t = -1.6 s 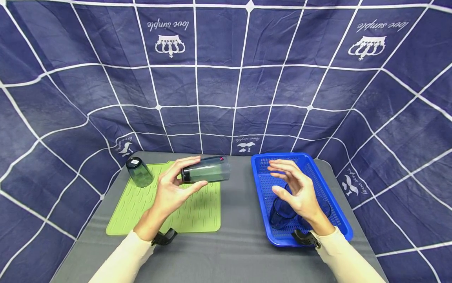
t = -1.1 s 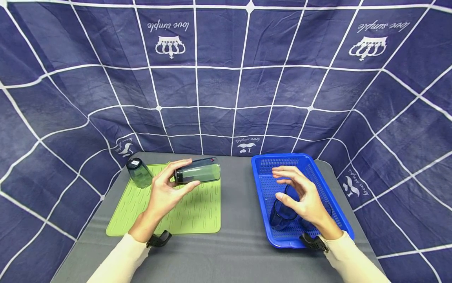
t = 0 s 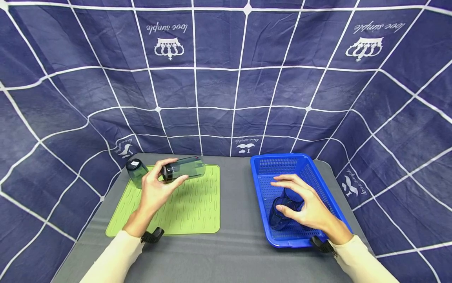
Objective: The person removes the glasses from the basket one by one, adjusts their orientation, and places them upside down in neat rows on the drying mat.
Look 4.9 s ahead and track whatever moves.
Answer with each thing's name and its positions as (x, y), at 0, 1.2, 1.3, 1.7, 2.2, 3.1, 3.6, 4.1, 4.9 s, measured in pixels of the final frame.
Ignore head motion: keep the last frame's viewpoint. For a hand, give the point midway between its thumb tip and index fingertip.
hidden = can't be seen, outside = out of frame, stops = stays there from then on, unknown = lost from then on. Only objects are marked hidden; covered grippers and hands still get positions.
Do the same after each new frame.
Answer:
dark translucent drinking glass: (184, 169) (170, 170) stops
left hand: (176, 170) (163, 166) (163, 165) (162, 167) (161, 167) (169, 161) stops
right hand: (273, 199) (275, 209) (274, 210) (274, 214) stops

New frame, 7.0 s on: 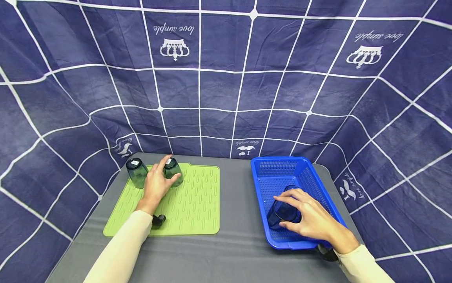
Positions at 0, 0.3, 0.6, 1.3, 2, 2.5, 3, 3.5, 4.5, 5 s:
dark translucent drinking glass: (281, 213) (281, 212) (283, 208) (286, 200) (282, 194) (278, 192) (271, 190) (267, 191) (262, 189) (260, 189)
right hand: (276, 214) (277, 212) (279, 208) (281, 202) (277, 195) (274, 192) (272, 191) (270, 193) stops

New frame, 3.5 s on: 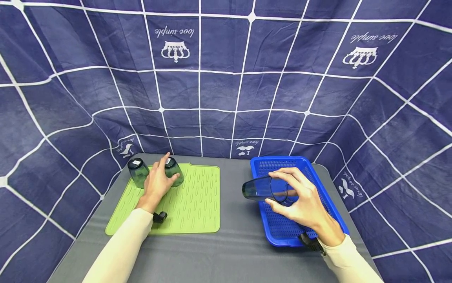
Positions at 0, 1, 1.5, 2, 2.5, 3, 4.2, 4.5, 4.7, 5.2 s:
dark translucent drinking glass: (266, 189) (261, 187) (259, 186) (258, 186) (256, 186) (253, 186) (245, 185) stops
left hand: (168, 164) (170, 161) (173, 161) (179, 161) (185, 162) (191, 165) (207, 172) (209, 173) (211, 175) (216, 180)
right hand: (268, 191) (267, 191) (266, 190) (266, 191) (264, 191) (262, 191) (256, 194) stops

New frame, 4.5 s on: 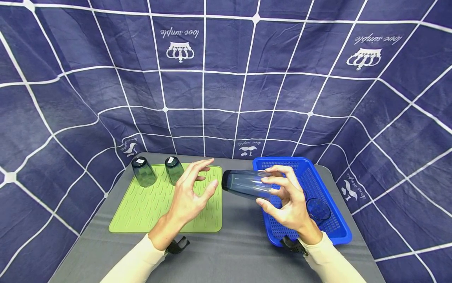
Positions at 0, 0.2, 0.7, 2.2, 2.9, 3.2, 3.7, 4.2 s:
dark translucent drinking glass: (246, 184) (246, 184) (245, 185) (242, 190) (238, 190) stops
left hand: (212, 172) (214, 174) (219, 179) (236, 192) (236, 195) (236, 196) stops

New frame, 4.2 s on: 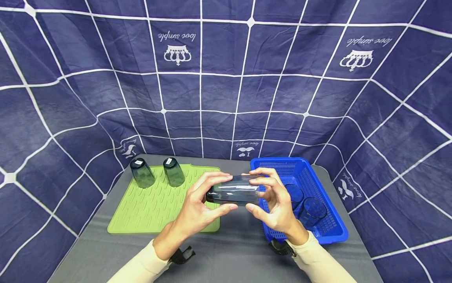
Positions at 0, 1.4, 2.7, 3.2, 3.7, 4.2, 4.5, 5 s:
dark translucent drinking glass: (233, 189) (220, 182) (208, 171) (206, 169) (205, 168) stops
left hand: (231, 196) (215, 188) (205, 173) (202, 170) (202, 167) (199, 165) stops
right hand: (247, 196) (258, 189) (272, 180) (275, 178) (275, 178) (276, 178) (276, 179) (278, 182)

